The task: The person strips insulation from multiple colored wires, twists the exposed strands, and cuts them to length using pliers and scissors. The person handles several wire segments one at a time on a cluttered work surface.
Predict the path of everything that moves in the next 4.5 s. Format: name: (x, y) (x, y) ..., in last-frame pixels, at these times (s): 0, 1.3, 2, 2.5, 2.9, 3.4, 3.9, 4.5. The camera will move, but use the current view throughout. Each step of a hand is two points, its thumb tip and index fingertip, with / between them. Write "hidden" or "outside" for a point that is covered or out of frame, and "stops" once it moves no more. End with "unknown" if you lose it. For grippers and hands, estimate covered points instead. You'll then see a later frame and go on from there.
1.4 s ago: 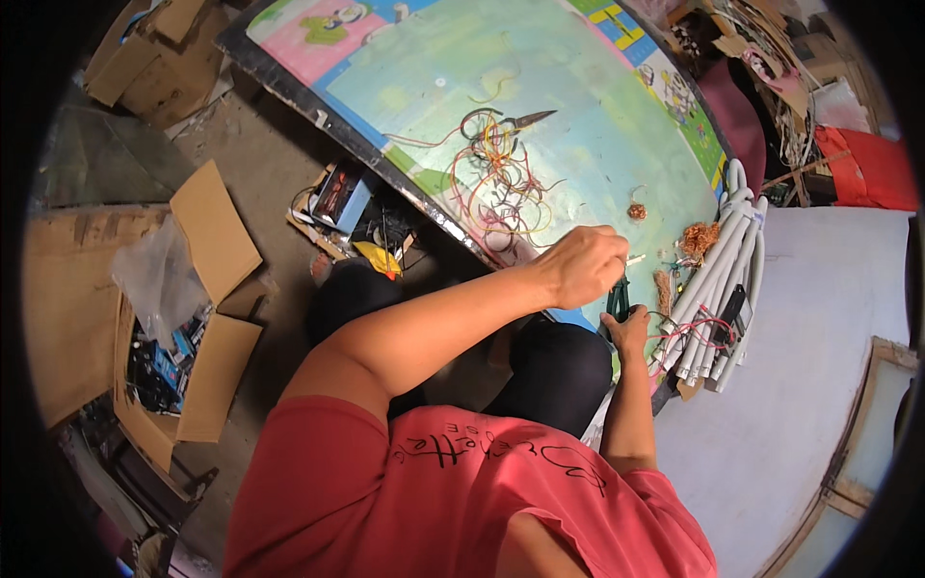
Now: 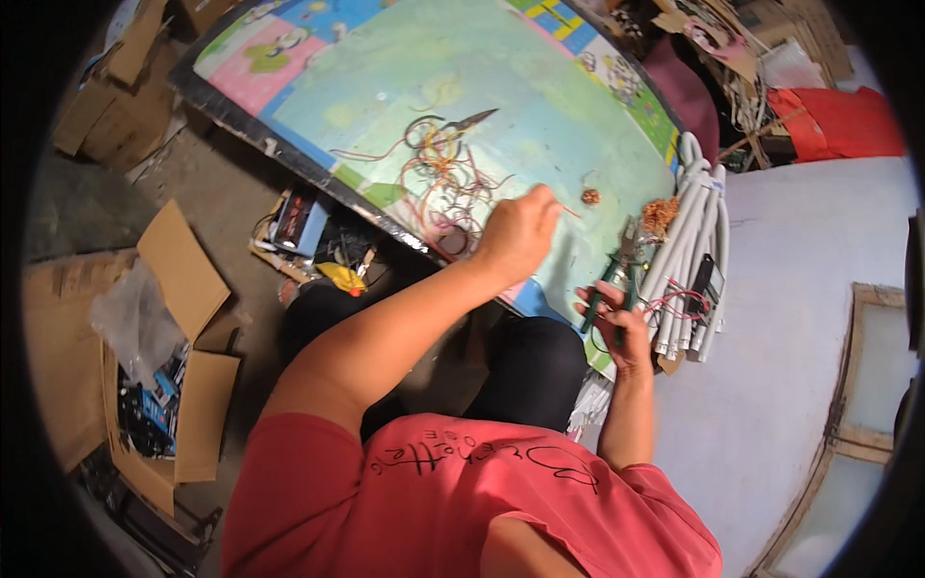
green-handled pliers: (619, 272) (539, 226) (505, 195) (510, 213) (510, 231) (516, 241) (524, 252) (567, 240)
short thin wire piece: (567, 210) (530, 187) (497, 140) (504, 185) (497, 205) (503, 215) (509, 217) (492, 186)
left hand: (558, 208)/(549, 209) (525, 190)/(520, 199) (494, 162)/(491, 153) (510, 201)/(483, 203) (495, 209)/(474, 214) (501, 219)/(479, 225) (491, 230)/(461, 237) (492, 183)/(495, 193)
right hand: (612, 318)/(596, 286) (529, 265)/(530, 246) (496, 242)/(506, 227) (509, 260)/(503, 245) (520, 288)/(501, 270) (527, 300)/(496, 270) (544, 301)/(512, 279) (572, 267)/(574, 263)

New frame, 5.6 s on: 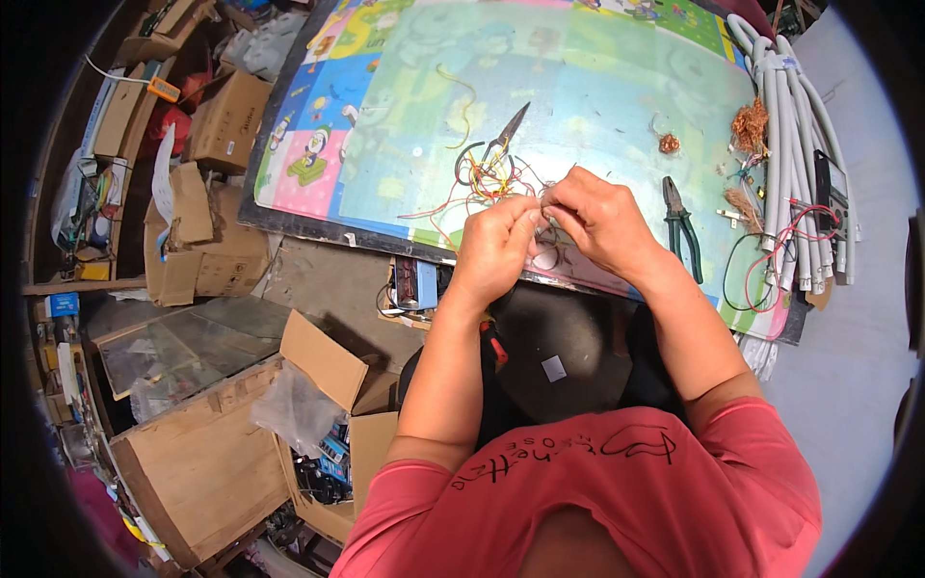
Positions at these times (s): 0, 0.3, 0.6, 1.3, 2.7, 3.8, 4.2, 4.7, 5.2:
short thin wire piece: (542, 207) (575, 165) (579, 168) hidden hidden hidden (566, 208) stops
left hand: (532, 211)/(542, 213) (491, 186)/(509, 196) (502, 177)/(492, 154) (555, 212)/(559, 201) (570, 211)/(558, 201) (579, 211)/(572, 206) (557, 221)/(545, 219) stops
right hand: (555, 211)/(558, 205) (593, 166)/(595, 165) (587, 172)/(591, 171) (575, 196)/(569, 174) (560, 201)/(569, 205) (585, 194)/(580, 198) (571, 210)/(571, 212) stops

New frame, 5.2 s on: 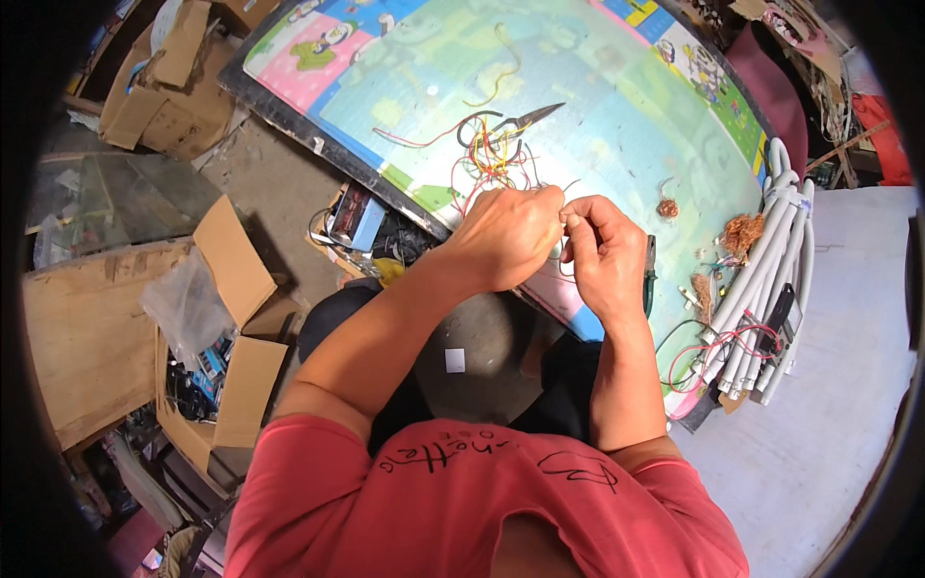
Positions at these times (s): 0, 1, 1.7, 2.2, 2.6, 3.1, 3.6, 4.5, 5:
short thin wire piece: (562, 220) (562, 219) (568, 211) (573, 198) (551, 183) (564, 196) (562, 196) (565, 205) (572, 210)
left hand: (556, 221)/(542, 219) (552, 221)/(541, 224) (562, 209)/(548, 223) (567, 200)/(574, 217) (548, 189)/(556, 206) (558, 183)/(562, 213) (552, 197)/(548, 204) (555, 206)/(552, 204) (562, 209)/(561, 209)
right hand: (574, 228)/(570, 224) (571, 225)/(564, 222) (577, 214)/(570, 216) (576, 210)/(574, 201) (562, 222)/(563, 175) (593, 208)/(586, 183) (574, 206)/(578, 199) (575, 219)/(579, 214) (582, 215)/(584, 215)

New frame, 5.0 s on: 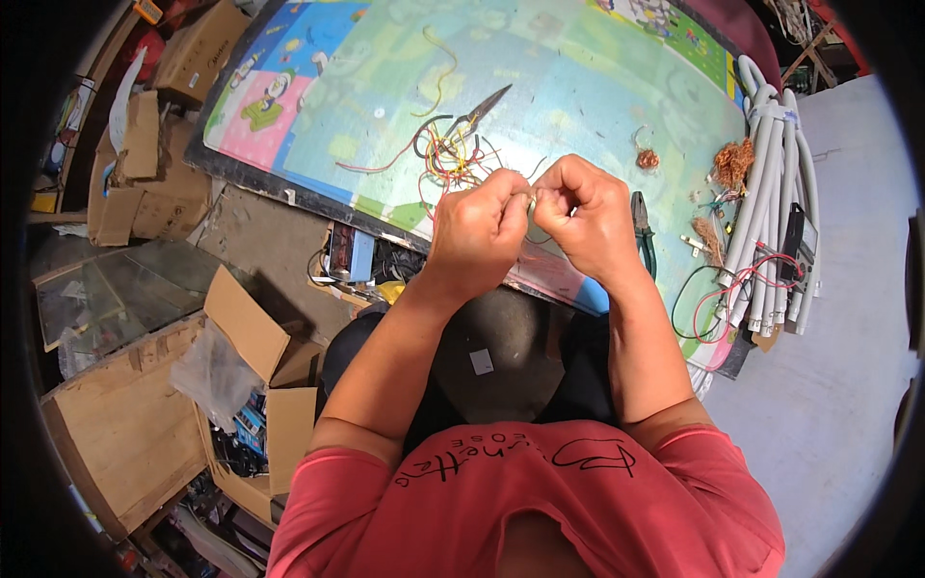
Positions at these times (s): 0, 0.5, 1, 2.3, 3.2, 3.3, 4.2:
left hand: (520, 199)/(519, 199) (518, 205)/(511, 210) (517, 196)/(515, 201) (521, 200)/(520, 206) (530, 203)/(535, 214) (528, 200)/(533, 212) (524, 206)/(527, 211)

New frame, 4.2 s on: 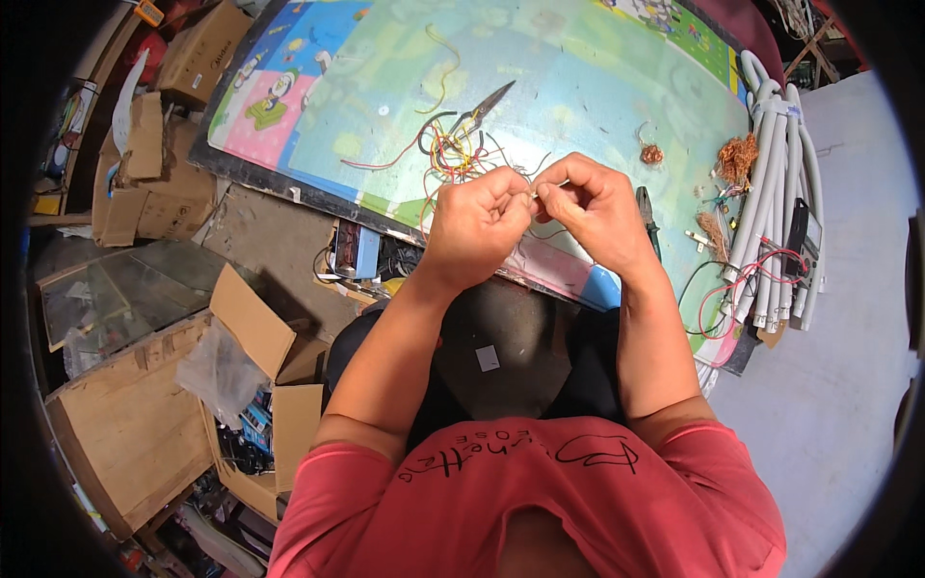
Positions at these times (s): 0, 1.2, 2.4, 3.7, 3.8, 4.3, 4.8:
short thin wire piece: (532, 191) (529, 188) (518, 196) (515, 178) (513, 179) (513, 186) (518, 193)
left hand: (528, 200)/(532, 205) (521, 191)/(520, 207) (510, 202)/(500, 224) (489, 177)/(471, 207) (492, 179)/(473, 208) (501, 186)/(490, 211) (506, 196)/(494, 220)
right hand: (545, 195)/(546, 197) (540, 192)/(542, 188) (525, 203)/(532, 197) (533, 187)/(525, 176) (532, 191)/(524, 176) (530, 199)/(528, 191) (532, 193)/(533, 200)

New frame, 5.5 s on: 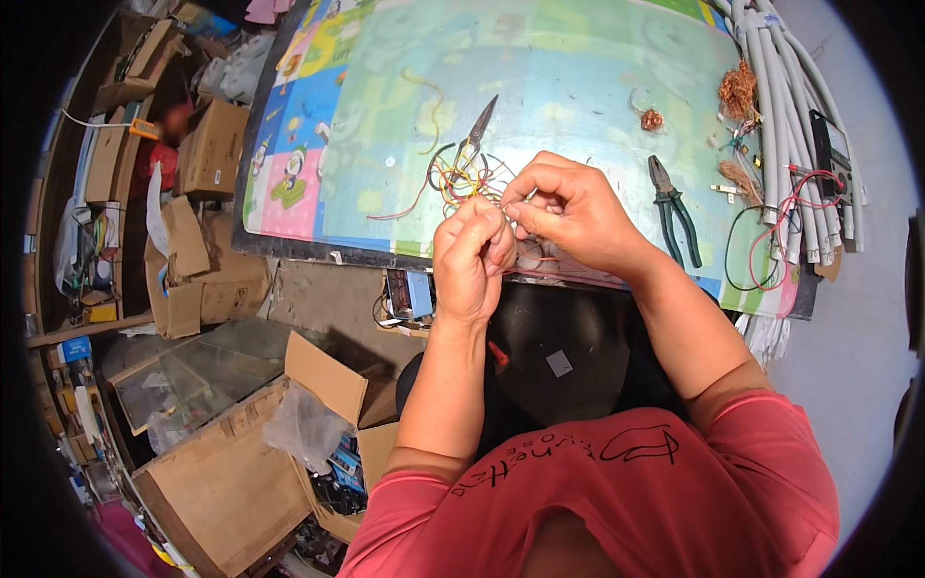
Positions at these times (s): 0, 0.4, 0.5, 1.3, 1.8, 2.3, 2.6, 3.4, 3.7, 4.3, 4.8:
black scissors: (470, 143) (470, 143) (470, 143) (470, 143) (470, 143) (470, 143) (470, 143) (470, 143) (470, 143) (473, 137) (526, 60)
short thin wire piece: (504, 211) (508, 210) (507, 210) (511, 216) (513, 210) (525, 213) (521, 210) (524, 249) (523, 249) (502, 192) (506, 202)
left hand: (488, 207)/(489, 236) (495, 201)/(499, 224) (493, 203)/(496, 224) (504, 214)/(511, 226) (506, 210)/(505, 204) (515, 220)/(519, 211) (511, 212)/(515, 201) (490, 215)/(496, 221) (514, 228)/(520, 237) (513, 222)/(520, 228) (503, 218)/(510, 222)
right hand: (519, 212)/(511, 206) (524, 209)/(519, 202) (525, 209)/(520, 201) (522, 216)/(521, 207) (525, 209)/(524, 202) (539, 214)/(539, 212) (529, 209)/(530, 218) (555, 187)/(559, 189) (516, 142)/(520, 145) (491, 123)/(504, 129) (559, 65)/(572, 63)

